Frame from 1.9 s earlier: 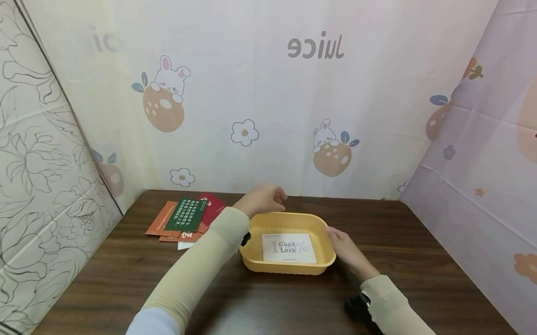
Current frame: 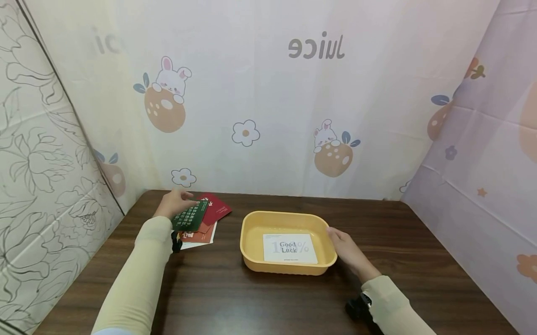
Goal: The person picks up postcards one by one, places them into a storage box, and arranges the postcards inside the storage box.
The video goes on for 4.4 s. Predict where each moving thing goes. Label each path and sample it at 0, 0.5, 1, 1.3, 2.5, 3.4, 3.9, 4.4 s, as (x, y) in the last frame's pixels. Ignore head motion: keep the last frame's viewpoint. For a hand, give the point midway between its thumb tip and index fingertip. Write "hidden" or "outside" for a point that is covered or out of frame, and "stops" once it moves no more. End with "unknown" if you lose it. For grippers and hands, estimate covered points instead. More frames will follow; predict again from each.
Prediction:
green postcard with white text: (190, 216) (188, 215) (189, 215) (190, 215) (187, 215) (195, 198) (205, 194) (222, 191)
left hand: (201, 200) (193, 207) (189, 211) (189, 212) (182, 209) (196, 183) (206, 177) (225, 173)

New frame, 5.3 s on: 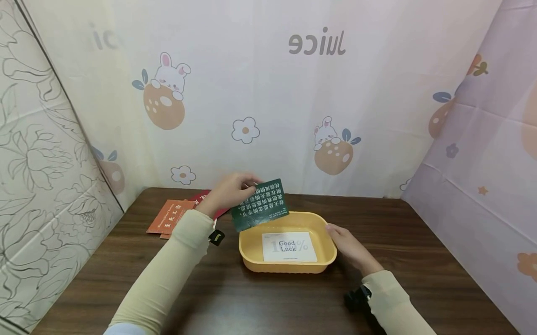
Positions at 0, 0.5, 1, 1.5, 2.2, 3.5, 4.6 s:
green postcard with white text: (259, 206) (277, 221) (283, 229) (286, 234) (288, 243) stops
left hand: (267, 187) (287, 204) (295, 213) (298, 219) (299, 230) (294, 237) (298, 222)

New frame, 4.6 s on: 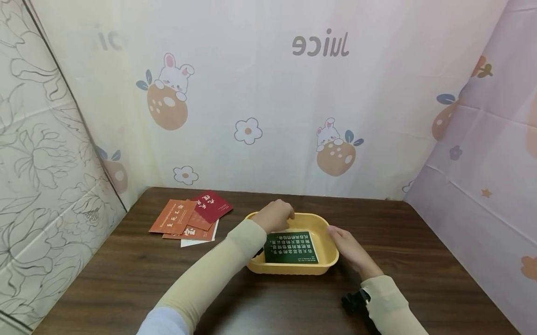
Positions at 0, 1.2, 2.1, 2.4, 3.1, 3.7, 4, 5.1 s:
orange postcard with four white characters: (173, 217) (173, 217) (173, 217) (173, 217) (174, 216) (174, 217) (175, 216) (180, 208)
left hand: (300, 223) (256, 195) (202, 197) (189, 201) (176, 212) (178, 219) (177, 219) (174, 199)

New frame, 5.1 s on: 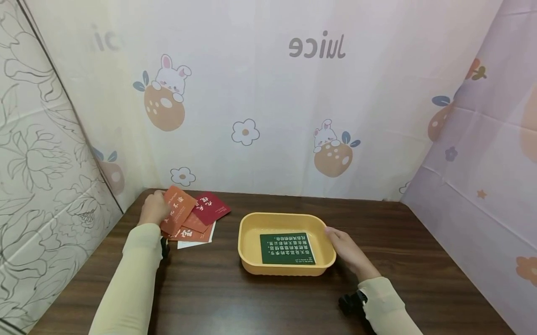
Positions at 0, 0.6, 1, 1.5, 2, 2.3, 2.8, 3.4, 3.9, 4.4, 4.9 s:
orange postcard with four white characters: (176, 209) (180, 201) (186, 195) (197, 190) (210, 189) (219, 191) (235, 194) (257, 208) (272, 215) (281, 225) (286, 232)
left hand: (171, 200) (177, 188) (186, 179) (201, 174) (217, 174) (226, 175) (244, 176) (269, 192) (286, 201) (294, 211) (299, 220)

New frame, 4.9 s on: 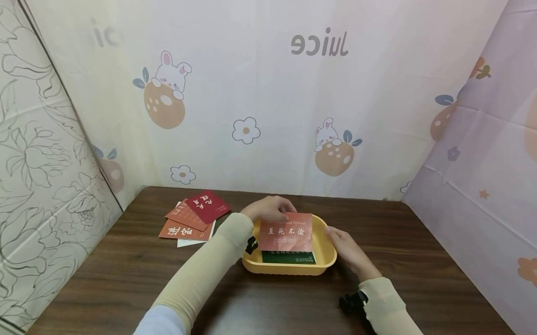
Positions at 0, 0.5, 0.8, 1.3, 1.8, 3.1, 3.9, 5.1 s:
orange postcard with four white characters: (286, 232) (287, 238) (287, 241) (287, 245) stops
left hand: (300, 219) (300, 228) (298, 232) (296, 238) (294, 242) (289, 206) (234, 195) (206, 207)

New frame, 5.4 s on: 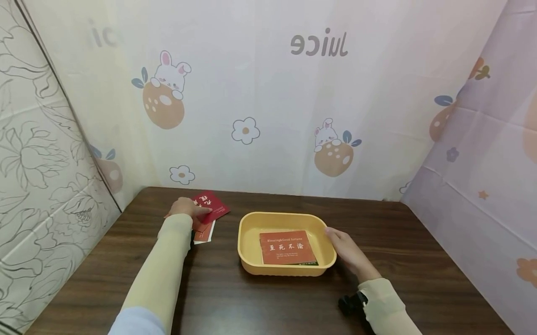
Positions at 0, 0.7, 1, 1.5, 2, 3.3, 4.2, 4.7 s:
dark red postcard: (209, 206) (209, 207) (210, 206) (212, 204) (215, 199) (240, 190) (268, 211) (278, 229)
left hand: (205, 211) (207, 212) (208, 212) (209, 206) (210, 192) (241, 175) (271, 194) (282, 212)

